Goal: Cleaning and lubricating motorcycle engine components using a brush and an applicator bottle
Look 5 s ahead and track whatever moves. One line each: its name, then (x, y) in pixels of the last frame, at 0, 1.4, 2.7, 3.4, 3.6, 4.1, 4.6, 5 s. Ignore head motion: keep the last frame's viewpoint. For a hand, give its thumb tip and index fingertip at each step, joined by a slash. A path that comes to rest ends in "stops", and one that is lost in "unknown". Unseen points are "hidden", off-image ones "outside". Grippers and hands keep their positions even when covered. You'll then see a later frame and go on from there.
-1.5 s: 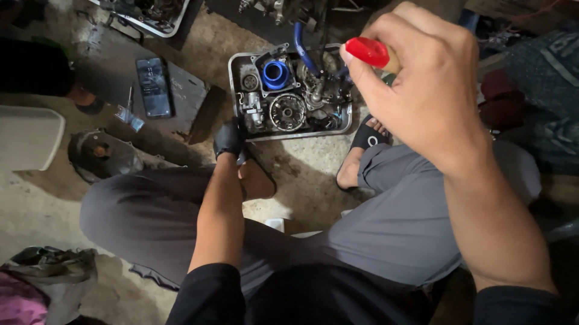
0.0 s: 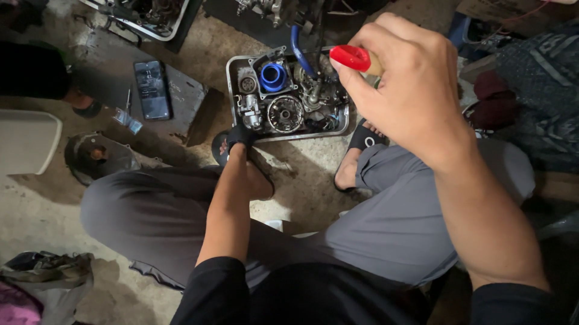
paintbrush with cream and red handle: (366, 62) (434, 20) (409, 43) (403, 36) (409, 42) (410, 47) (400, 48) (382, 44)
long silver bolt: hidden (288, 18) (292, 25) (289, 27) (290, 28) (292, 32) (297, 29) (308, 43)
left hand: (251, 123)/(244, 125) (270, 36)/(266, 29) (282, 45)/(278, 34) (276, 44)/(278, 33) (279, 47)/(277, 34) (284, 48)/(280, 34) (280, 48)/(276, 33) (286, 51)/(284, 35)
right hand: (340, 50)/(359, 63) (415, 4)/(405, 2) (391, 22)/(388, 16) (385, 19)/(388, 16) (394, 27)/(389, 25) (396, 36)/(392, 25) (384, 41)/(383, 29) (366, 45)/(370, 31)

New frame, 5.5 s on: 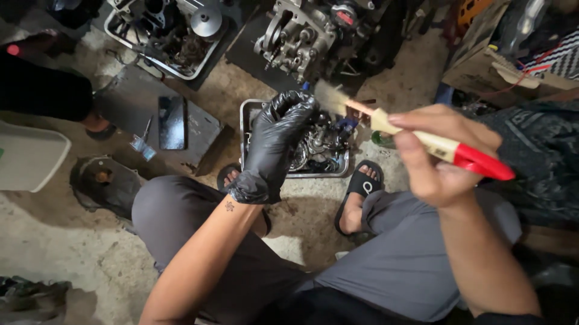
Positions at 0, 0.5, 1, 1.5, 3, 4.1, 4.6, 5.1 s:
paintbrush with cream and red handle: (412, 135) (411, 135) (425, 115) (415, 123) (402, 109) (441, 107) (437, 112) (439, 120)
left hand: (312, 106)/(311, 99) (310, 109)/(309, 98) (311, 109)/(308, 98) (317, 110)/(312, 105) (315, 90)/(312, 73) (297, 103)/(326, 82) (294, 109)/(321, 82) (300, 105)/(322, 75)
right hand: (405, 131)/(398, 123) (407, 129)/(401, 127) (416, 113)/(419, 101) (404, 114)/(409, 108) (397, 105)/(393, 100) (456, 88)/(444, 97) (445, 91)/(439, 106) (438, 98)/(431, 111)

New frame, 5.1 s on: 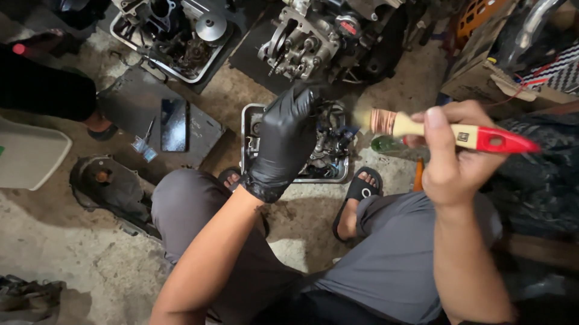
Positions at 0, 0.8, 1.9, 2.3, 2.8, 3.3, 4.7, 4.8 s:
paintbrush with cream and red handle: (436, 132) (437, 125) (445, 122) (452, 124) (439, 142) (428, 132) (435, 166) (441, 157)
long silver bolt: hidden hidden (335, 104) (334, 107) (333, 110) (331, 113) (338, 122) (337, 118)
left hand: (301, 114)/(324, 86) (306, 117)/(325, 84) (327, 118)/(310, 82) (313, 108)/(336, 87) (317, 110)/(334, 87) (318, 122)/(322, 84) (337, 117)/(344, 98) (332, 117)/(339, 103)
right hand: (435, 111)/(429, 123) (443, 109)/(432, 115) (460, 109)/(459, 115) (470, 113)/(464, 119) (441, 127)/(438, 129) (430, 130)/(436, 124) (429, 146)/(410, 156) (459, 144)/(435, 145)

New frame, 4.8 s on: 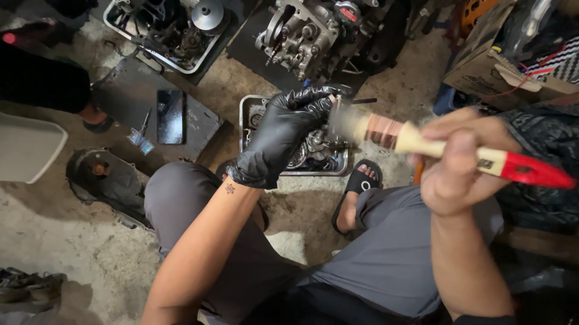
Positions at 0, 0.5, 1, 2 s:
paintbrush with cream and red handle: (443, 150) (432, 154) (438, 140) (507, 155)
left hand: (330, 107)/(337, 93) (330, 96)/(335, 95) (330, 108)/(332, 95) (253, 163)/(239, 165)
right hand: (463, 137)/(437, 137) (437, 129)/(410, 143) (442, 121)/(436, 126) (543, 127)/(500, 152)

